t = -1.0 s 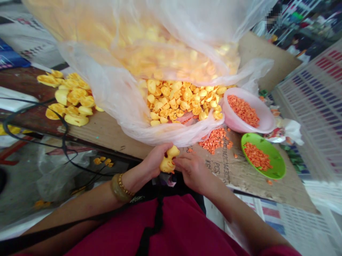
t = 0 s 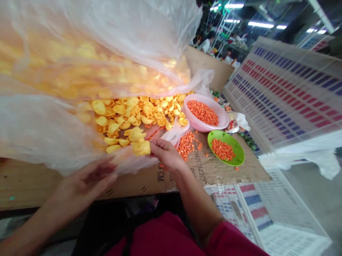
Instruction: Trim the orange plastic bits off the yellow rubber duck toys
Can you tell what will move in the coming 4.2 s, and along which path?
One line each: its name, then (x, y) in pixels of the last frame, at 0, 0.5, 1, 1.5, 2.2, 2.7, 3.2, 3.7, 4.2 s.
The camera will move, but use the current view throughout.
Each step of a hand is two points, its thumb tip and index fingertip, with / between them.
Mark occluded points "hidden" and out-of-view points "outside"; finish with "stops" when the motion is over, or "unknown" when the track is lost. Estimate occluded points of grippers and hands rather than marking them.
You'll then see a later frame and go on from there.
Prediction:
yellow duck toy: (139, 143) (142, 178) (131, 186) (126, 191) (126, 187) (128, 191) (132, 184) (134, 186) (130, 192)
left hand: (127, 171)/(124, 156) (149, 170)/(149, 165) (136, 171)/(138, 171) (132, 174)/(132, 180) (130, 171)/(130, 176) (136, 173)/(132, 179) (143, 172)/(144, 168) (133, 169)/(147, 166) (134, 174)/(142, 174)
right hand: (145, 144)/(144, 151) (187, 158)/(188, 160) (148, 187)/(140, 190) (143, 194)/(135, 198) (140, 189)/(140, 194) (145, 205)/(141, 200) (183, 158)/(183, 164) (173, 160)/(171, 160) (141, 192)/(135, 198)

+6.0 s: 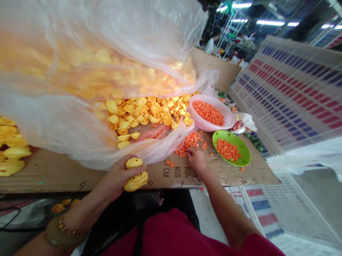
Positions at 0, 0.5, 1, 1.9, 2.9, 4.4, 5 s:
yellow duck toy: (136, 176) (153, 187) (141, 186) (142, 181) (144, 182) (135, 188) (124, 192)
left hand: (150, 169)/(141, 165) (164, 178)/(160, 173) (145, 170)/(146, 171) (143, 164)/(148, 167) (154, 165)/(150, 170) (142, 173)/(146, 175) (131, 177)/(135, 175)
right hand: (188, 153)/(185, 154) (175, 167)/(173, 165) (150, 174)/(150, 175) (156, 180)/(151, 184) (151, 198)/(150, 195) (212, 153)/(209, 152) (229, 145)/(230, 146)

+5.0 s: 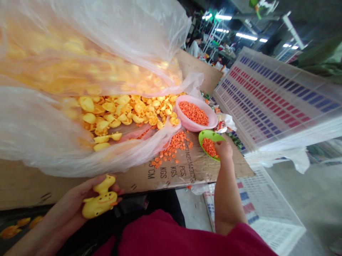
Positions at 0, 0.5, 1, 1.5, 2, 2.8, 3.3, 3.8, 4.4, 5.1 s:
yellow duck toy: (100, 200) (114, 197) (119, 190) (123, 185) (119, 188) (117, 193) hidden hidden hidden hidden
yellow duck toy: hidden hidden hidden (125, 138) (125, 138) (125, 138) (122, 139) (133, 153) (130, 188) (130, 187)
left hand: (109, 183)/(114, 180) (126, 178)/(129, 178) unknown
right hand: (212, 144)/(214, 145) (212, 145)/(212, 144) (177, 154)/(176, 150) (171, 160)/(168, 159) (142, 177)/(139, 179) (127, 202)/(118, 205) (121, 141)/(127, 137) (155, 158)/(154, 164) (175, 150)/(174, 150) (139, 165)/(141, 170)

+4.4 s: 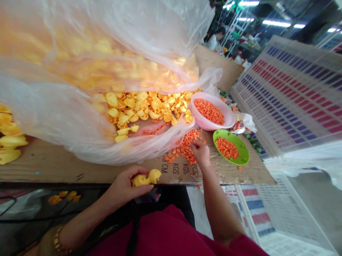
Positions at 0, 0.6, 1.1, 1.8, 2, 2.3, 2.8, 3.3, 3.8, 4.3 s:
yellow duck toy: (146, 178) (146, 178) (135, 179) (133, 180) (134, 179) (132, 180) (141, 175) (147, 176) (140, 178) (139, 179)
small orange plastic bit: hidden hidden (156, 168) (141, 183) (141, 185) (139, 184) (147, 183) (154, 185) hidden hidden
left hand: (152, 184)/(149, 176) (154, 182)/(145, 168) (143, 165)/(148, 161) (135, 163)/(139, 168) (134, 165)/(138, 169) (133, 166)/(136, 168) (144, 162)/(147, 162) (149, 161)/(153, 161) (143, 162)/(147, 166) (143, 163)/(145, 167)
right hand: (188, 147)/(187, 147) (155, 158)/(157, 164) (158, 164)/(156, 159) (144, 183)/(140, 187) (142, 186)/(138, 194) (143, 188)/(140, 194) (169, 179)/(165, 183) (188, 161)/(186, 160) (150, 172)/(151, 169) (149, 176)/(142, 180)

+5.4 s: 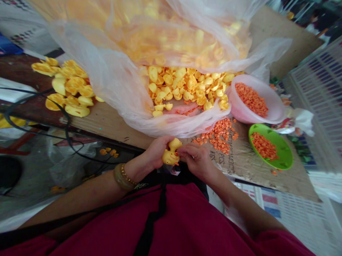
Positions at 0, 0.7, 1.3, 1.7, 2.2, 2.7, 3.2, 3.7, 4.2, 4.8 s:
yellow duck toy: (162, 107) (162, 107) (163, 108) (169, 140) (176, 149) (180, 143) (176, 146) (175, 147) (172, 149) (179, 143)
small orange plastic bit: hidden hidden hidden hidden hidden (192, 140) (184, 145) (185, 146) (182, 149) hidden
right hand: (181, 153)/(175, 156) (179, 160)/(173, 162) (170, 109)/(166, 105) (179, 139)/(174, 134) (211, 140)/(209, 140) (196, 138)/(192, 140) (186, 144)/(184, 144) (188, 146)/(183, 147) (185, 151)/(177, 150) (184, 155)/(183, 155)

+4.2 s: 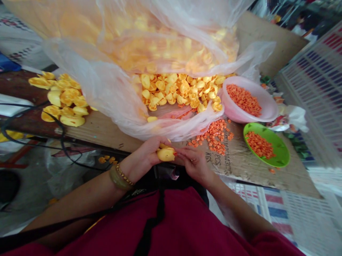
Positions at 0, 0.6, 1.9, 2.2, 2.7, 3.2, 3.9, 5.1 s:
yellow duck toy: (166, 153) (175, 147) (182, 155) (178, 155) (177, 154) (175, 154) (173, 152) hidden
small orange plastic bit: (175, 153) hidden (187, 166) (184, 166) (183, 164) hidden hidden hidden
right hand: (178, 155)/(171, 154) (179, 159)/(178, 159) (209, 147)/(208, 143) (203, 146)/(202, 142) (189, 151)/(189, 148) (184, 156)/(177, 160) (184, 155)/(178, 159) (198, 109)/(202, 100)

